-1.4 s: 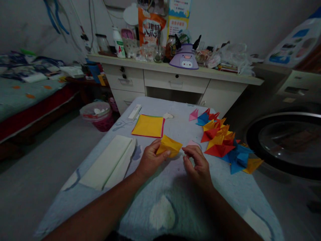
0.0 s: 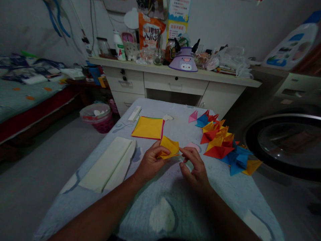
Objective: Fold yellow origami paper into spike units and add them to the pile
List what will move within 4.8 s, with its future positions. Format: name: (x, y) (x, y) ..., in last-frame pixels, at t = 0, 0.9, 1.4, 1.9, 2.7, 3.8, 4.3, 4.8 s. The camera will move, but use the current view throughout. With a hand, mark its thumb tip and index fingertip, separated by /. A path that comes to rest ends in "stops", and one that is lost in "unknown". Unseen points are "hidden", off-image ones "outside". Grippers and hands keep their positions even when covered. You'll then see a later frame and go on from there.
folded yellow origami paper: (170, 148) (172, 153) (171, 154) (169, 158) (170, 166) (171, 160) (178, 159) (178, 159)
left hand: (172, 159)/(170, 156) (171, 163)/(172, 157) (173, 160)/(174, 159) (172, 159)/(168, 141) (172, 155)/(171, 157) (164, 146)/(171, 146) (168, 165)/(175, 145) (174, 159)/(172, 157)
right hand: (182, 164)/(179, 149) (181, 165)/(175, 159) (179, 163)/(179, 154) (177, 162)/(177, 166) (175, 163)/(176, 166) (179, 160)/(178, 160) (182, 158)/(177, 155) (179, 160)/(176, 159)

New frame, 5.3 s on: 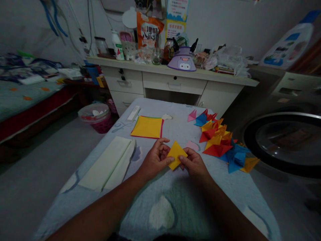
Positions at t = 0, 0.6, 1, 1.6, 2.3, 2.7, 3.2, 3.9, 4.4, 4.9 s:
folded yellow origami paper: (176, 155) (175, 151) (173, 148) (172, 145) (171, 145) (171, 147) (172, 150) (174, 150) (176, 154) (177, 162)
left hand: (174, 158)/(169, 143) (171, 157)/(170, 150) (169, 154)/(170, 151) (168, 151)/(170, 149) (168, 151)/(169, 149) (167, 155)/(171, 150) (167, 156)/(172, 144) (172, 160)/(174, 155) (173, 161)/(171, 153) (178, 167)/(177, 161)
right hand: (179, 156)/(180, 157) (182, 154)/(183, 149) (183, 153)/(186, 151) (183, 155)/(182, 147) (181, 158)/(179, 146) (180, 159)/(177, 148) (181, 159)/(176, 150) (180, 159)/(176, 157) (180, 158)/(184, 146) (180, 157)/(179, 158)

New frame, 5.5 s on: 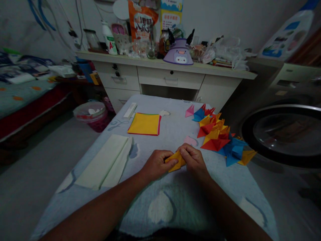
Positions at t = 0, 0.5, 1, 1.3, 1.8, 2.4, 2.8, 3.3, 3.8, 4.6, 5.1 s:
folded yellow origami paper: (176, 161) (176, 161) (172, 149) (172, 149) (173, 147) (167, 141) (168, 141) (167, 143) (167, 145) (169, 145) (169, 147)
left hand: (176, 161)/(173, 166) (176, 164)/(176, 163) (172, 157)/(169, 144) (171, 156)/(169, 146) (171, 155)/(172, 152) (167, 148)/(167, 143) (167, 148)/(167, 145) (166, 151)/(169, 149) (165, 152)/(170, 150) (166, 154)/(171, 151) (170, 155)/(170, 154)
right hand: (180, 150)/(178, 156) (181, 149)/(179, 152) (181, 153)/(179, 144) (180, 153)/(178, 145) (181, 154)/(181, 151) (182, 152)/(178, 144) (181, 154)/(177, 142) (179, 155)/(176, 143) (178, 157)/(173, 144) (178, 155)/(176, 151) (176, 155)/(176, 152)

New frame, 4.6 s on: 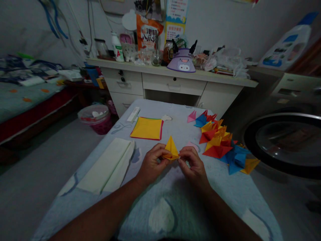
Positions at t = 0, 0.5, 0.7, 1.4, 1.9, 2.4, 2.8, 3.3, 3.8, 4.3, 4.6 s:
folded yellow origami paper: (171, 150) (171, 153) (172, 153) (175, 162) (176, 165) (177, 160) (177, 162) (175, 163) stops
left hand: (168, 159)/(173, 157) (173, 161)/(172, 160) (173, 161)/(170, 155) (178, 166)/(176, 168) (179, 171)/(177, 172) (178, 163)/(176, 158) (178, 161)/(177, 161) (179, 165)/(177, 165) (179, 166)/(174, 167) (179, 168)/(179, 166) (179, 163)/(179, 167)
right hand: (180, 160)/(178, 157) (178, 160)/(178, 157) (176, 161)/(178, 158) (177, 161)/(178, 161) (182, 157)/(181, 161) (185, 156)/(182, 149) (185, 156)/(182, 152) (184, 156)/(180, 152) (179, 158)/(181, 164) (182, 158)/(179, 156) (182, 158)/(178, 156)

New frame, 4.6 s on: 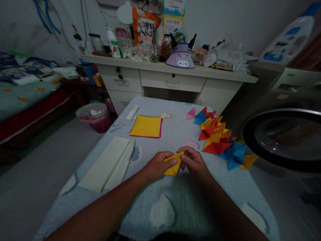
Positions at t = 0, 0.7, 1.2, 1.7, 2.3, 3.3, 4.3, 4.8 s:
folded yellow origami paper: (174, 163) (173, 161) (174, 164) (173, 162) (172, 154) (177, 161) (175, 164) (179, 167)
left hand: (179, 161)/(179, 165) (179, 160)/(175, 164) (179, 161)/(176, 166) (178, 160)/(175, 164) (172, 152)/(170, 155) (176, 157)/(172, 162) (175, 158)/(174, 162) (178, 160)/(177, 164)
right hand: (181, 156)/(178, 154) (176, 157)/(179, 159) (180, 155)/(183, 162) (179, 155)/(180, 159) (179, 156)/(182, 159) (179, 154)/(180, 159) (178, 156)/(178, 156) (182, 153)/(181, 157)

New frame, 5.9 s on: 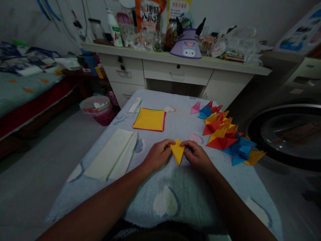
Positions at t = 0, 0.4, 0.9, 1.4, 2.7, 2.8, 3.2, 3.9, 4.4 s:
right hand: (184, 152)/(180, 146) (183, 153)/(178, 148) (182, 152)/(178, 148) (182, 146)/(179, 146) (186, 154)/(175, 148) (187, 154)/(177, 148) (188, 150)/(182, 146) (181, 150)/(183, 148) (181, 149)/(180, 148)

